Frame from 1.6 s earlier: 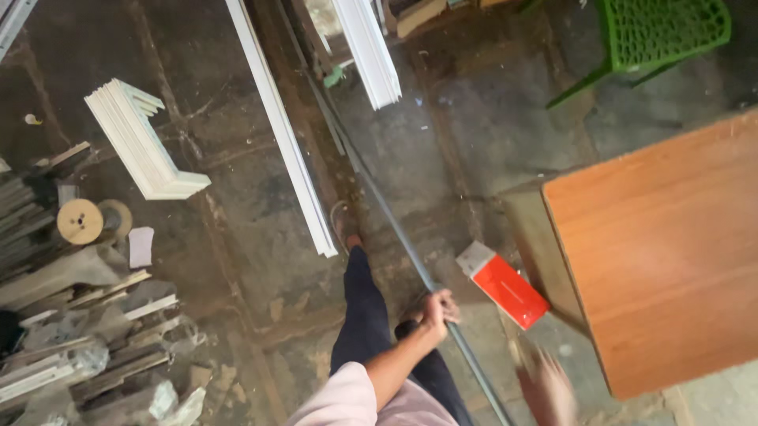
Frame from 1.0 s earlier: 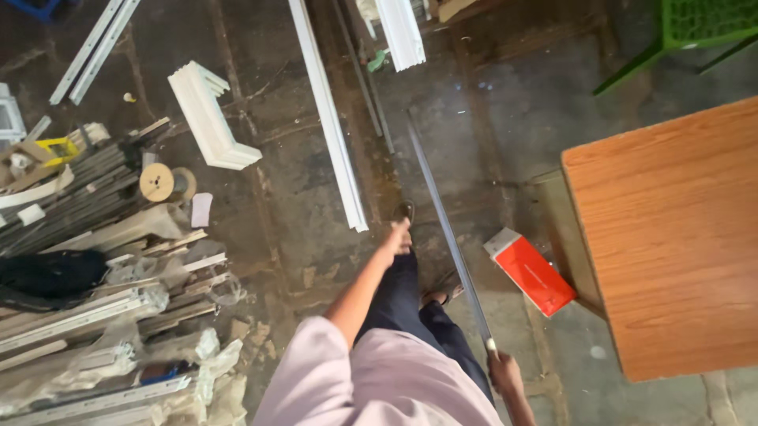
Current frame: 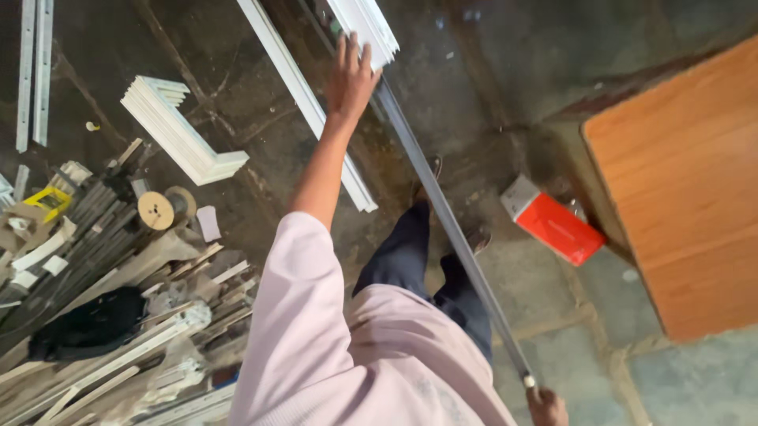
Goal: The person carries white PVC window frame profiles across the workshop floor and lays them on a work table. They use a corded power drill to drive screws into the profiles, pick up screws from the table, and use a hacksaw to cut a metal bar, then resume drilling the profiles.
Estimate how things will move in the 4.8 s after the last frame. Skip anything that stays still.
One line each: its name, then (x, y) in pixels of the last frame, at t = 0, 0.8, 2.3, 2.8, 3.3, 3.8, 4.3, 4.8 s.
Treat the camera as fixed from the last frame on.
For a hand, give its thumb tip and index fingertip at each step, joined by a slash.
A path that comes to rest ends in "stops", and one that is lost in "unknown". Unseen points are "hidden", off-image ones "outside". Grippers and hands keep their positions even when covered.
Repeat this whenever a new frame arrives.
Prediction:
long grey metal bar: (459, 246) (464, 220) (462, 235) (462, 234) (459, 230) (468, 220) (470, 208) (444, 212)
long white PVC profile: (364, 26) (362, 33) (362, 33) (362, 33) (362, 33) (362, 33) outside outside
left hand: (386, 64)/(370, 34) (390, 61)/(384, 68) (404, 96)/(412, 96) (403, 92)/(410, 88) (401, 90)/(409, 89) (368, 59)/(361, 58) outside outside
right hand: (527, 374)/(535, 389) (525, 361)/(525, 377) (523, 365)/(525, 383) (522, 364)/(520, 385) (522, 366)/(520, 389) (525, 342)/(524, 361) (522, 321)/(523, 345) (507, 327)/(514, 347)

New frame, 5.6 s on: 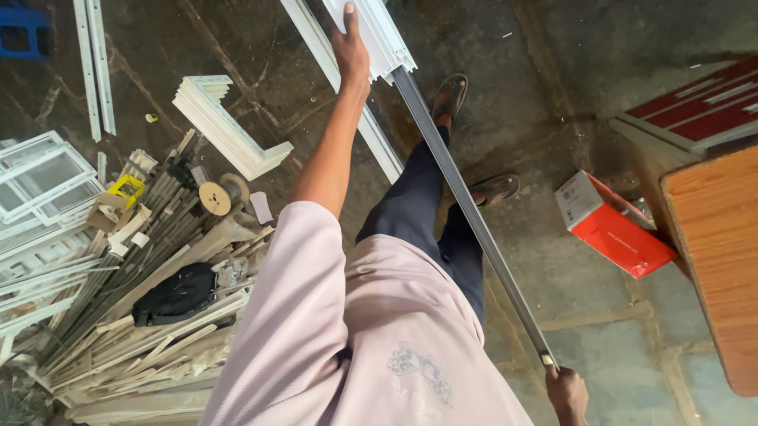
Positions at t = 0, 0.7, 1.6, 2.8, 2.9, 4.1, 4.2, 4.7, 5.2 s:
long grey metal bar: (471, 213) (486, 199) (506, 243) (439, 113) (439, 114) hidden hidden hidden hidden
short grey metal bar: hidden hidden hidden hidden hidden outside outside outside (430, 148)
long white PVC profile: (373, 35) outside (378, 21) (385, 23) (385, 25) outside outside (391, 12) (391, 12)
left hand: outside (365, 0)/(377, 20) outside/(385, 33) outside/(388, 38) outside/(390, 38) outside/(387, 18) outside/(393, 18) (334, 89)/(345, 97) (384, 64)/(408, 55)
right hand: (544, 353)/(552, 369) (552, 318)/(552, 337) (451, 137)/(472, 108) (529, 187)/(525, 169) (534, 194)/(527, 182) (490, 36)/(493, 47) outside outside (518, 220)/(507, 235)

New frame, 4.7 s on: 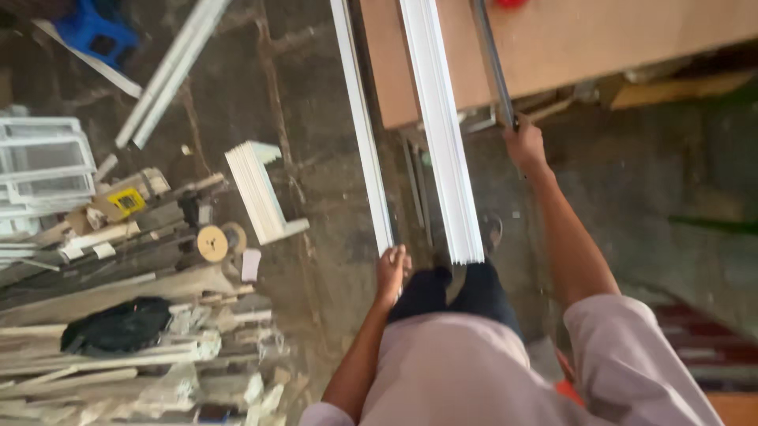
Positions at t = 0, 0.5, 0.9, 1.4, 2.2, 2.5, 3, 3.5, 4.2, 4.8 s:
short grey metal bar: (489, 41) (480, 327) (471, 327) (473, 304) (471, 278) (477, 298) (488, 355) (480, 349) (471, 340) (472, 326)
long white PVC profile: (436, 101) (436, 101) (436, 101) (455, 183) (452, 185) (447, 173) (443, 174) (439, 170) (438, 178) (441, 188)
left hand: (405, 240)/(407, 244) (455, 248)/(470, 244) (470, 247)/(450, 217) (466, 216)/(459, 188) (465, 231)/(461, 205) (461, 228)/(458, 202) (464, 219)/(456, 181) (461, 219)/(454, 181) (454, 221)/(447, 185) (464, 220)/(461, 191)
right hand: (502, 119)/(514, 114) (511, 388)/(498, 396) (486, 366)/(481, 379) (485, 328)/(484, 343) (472, 272)/(463, 289) (467, 273)/(462, 284) (478, 318)/(475, 329) (472, 318)/(467, 324) (466, 316)/(461, 322) (466, 297)/(460, 306)

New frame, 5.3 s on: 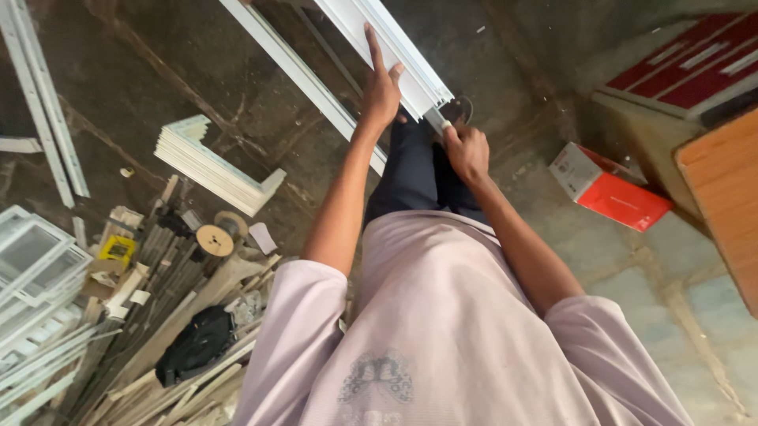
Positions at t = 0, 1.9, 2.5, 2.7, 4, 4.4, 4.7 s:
short grey metal bar: (448, 130) (540, 98) outside stops
long white PVC profile: (381, 50) outside stops
left hand: (401, 63)/(365, 19) (303, 240)/(307, 243) (142, 200)/(149, 193) (188, 226)/(198, 226) outside outside outside
right hand: (446, 122)/(448, 137) (474, 71)/(487, 79) unknown

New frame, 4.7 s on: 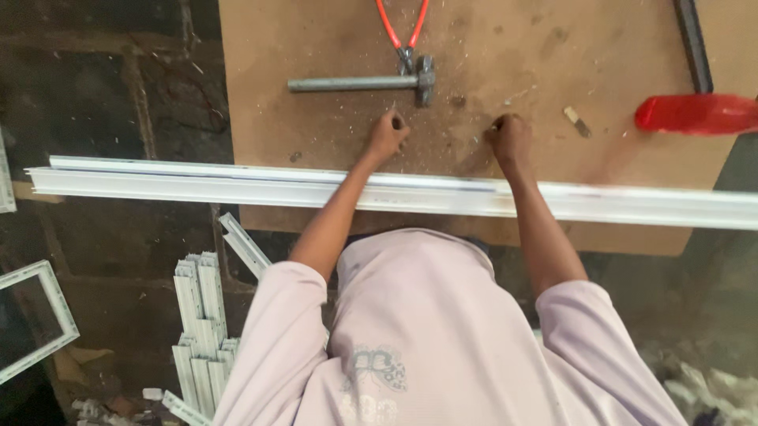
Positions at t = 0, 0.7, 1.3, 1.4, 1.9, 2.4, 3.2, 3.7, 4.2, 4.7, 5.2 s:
teal corded power drill: hidden hidden outside outside outside (306, 43) (59, 213) outside (25, 193) (132, 274) (147, 297)
handful of small screws: (398, 123) (442, 164) (382, 172) (353, 172) hidden hidden hidden hidden hidden hidden (31, 216)
left hand: (413, 125)/(410, 119) (442, 143)/(462, 142) (386, 147)/(400, 148) (356, 157)/(367, 154) (229, 326)/(229, 318) (247, 319)/(247, 313) (112, 223)/(148, 176) outside outside (54, 153)/(68, 143) (20, 201)/(37, 200)
right hand: (485, 120)/(489, 116) (476, 137)/(480, 128) (404, 130)/(401, 119) (394, 114)/(396, 99) outside (311, 63)/(295, 17) (172, 260)/(95, 209) outside (73, 223)/(62, 147) (133, 322)/(161, 274) (165, 335)/(192, 300)

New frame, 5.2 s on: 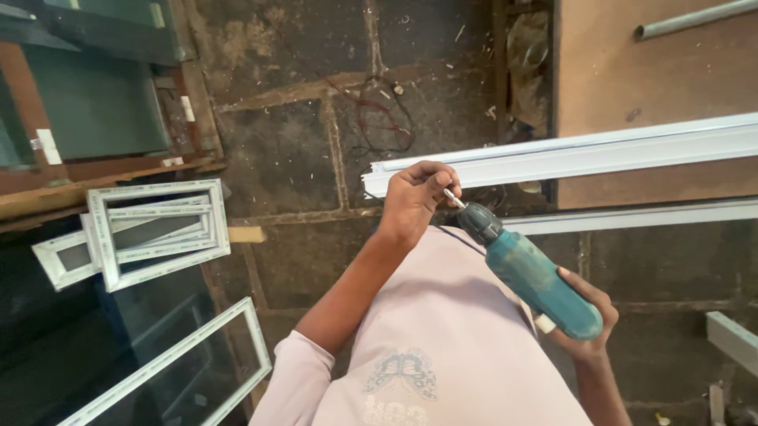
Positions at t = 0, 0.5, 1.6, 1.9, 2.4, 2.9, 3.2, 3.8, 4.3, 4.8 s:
teal corded power drill: (531, 275) (512, 283) (492, 281) (498, 282) (478, 237) (470, 228) (469, 224) (467, 212) stops
handful of small screws: (447, 191) (440, 206) (450, 217) (452, 218) (479, 201) (476, 192) hidden hidden hidden hidden
left hand: (443, 174)/(448, 174) (436, 202)/(438, 201) (445, 209)/(449, 210) (449, 212)/(453, 210) (475, 200)/(484, 203) (475, 197)/(480, 197) (436, 197)/(430, 159) (428, 194)/(429, 172) stops
right hand: (544, 320)/(573, 276) (525, 330)/(537, 284) (511, 312)/(512, 281) (518, 315)/(519, 282) (482, 276)/(497, 238) (474, 265)/(488, 225) (474, 256)/(489, 217) (470, 243)/(484, 203) (474, 236)/(487, 195) (475, 237)/(483, 193)

